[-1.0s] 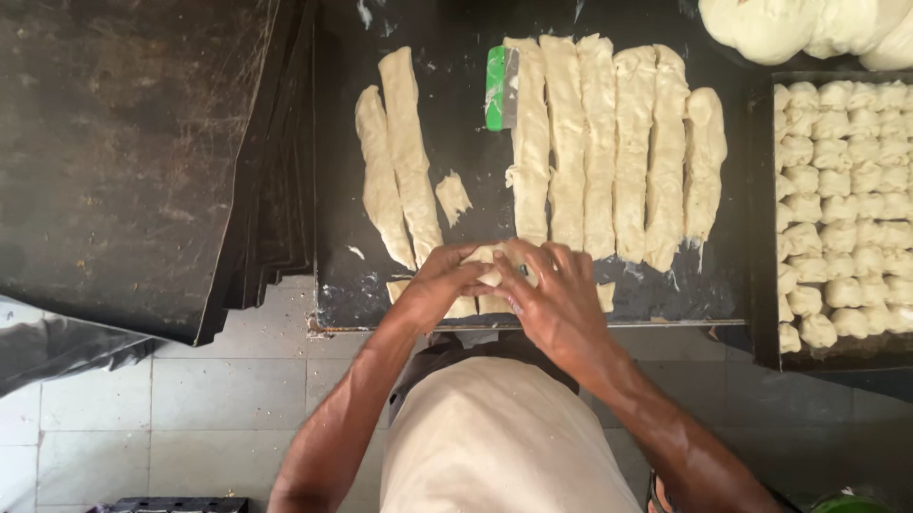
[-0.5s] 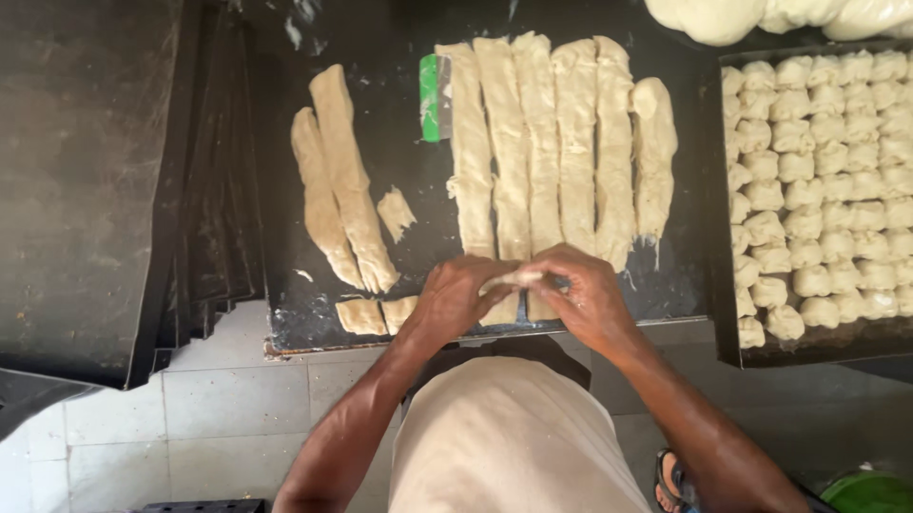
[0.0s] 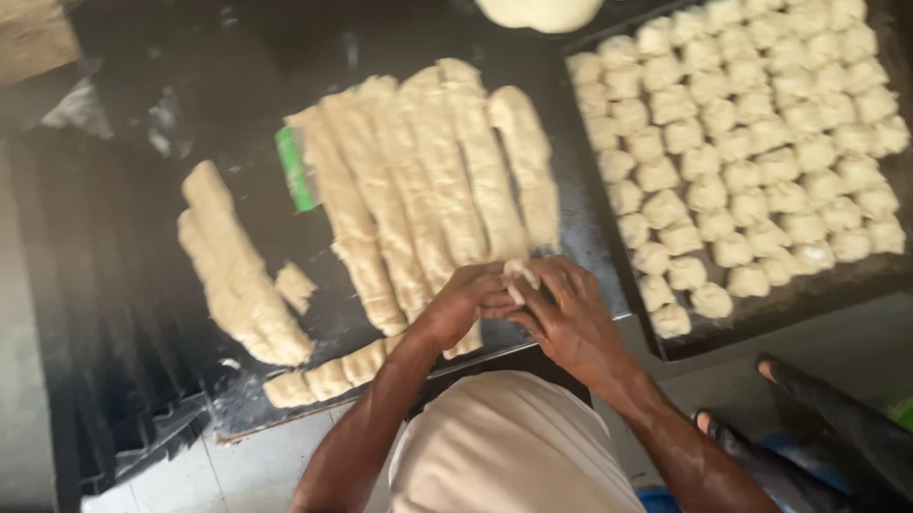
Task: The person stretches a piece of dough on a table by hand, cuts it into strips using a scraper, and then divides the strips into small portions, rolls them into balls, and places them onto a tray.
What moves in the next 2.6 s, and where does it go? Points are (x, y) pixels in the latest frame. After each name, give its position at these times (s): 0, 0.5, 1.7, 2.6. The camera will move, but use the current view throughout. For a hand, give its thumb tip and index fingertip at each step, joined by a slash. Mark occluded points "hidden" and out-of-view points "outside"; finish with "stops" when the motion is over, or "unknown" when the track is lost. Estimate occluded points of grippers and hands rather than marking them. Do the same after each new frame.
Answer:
dough portion shaped into a ball: (518, 278) outside hidden hidden
square dough portion: (465, 341) (465, 341) (412, 323) (376, 337)
left hand: (510, 276)/(526, 270) (544, 238)/(557, 230) (405, 339)/(413, 314) (375, 365)/(377, 341)
right hand: (518, 311)/(513, 281) outside (533, 298)/(526, 284) (386, 351)/(379, 318)

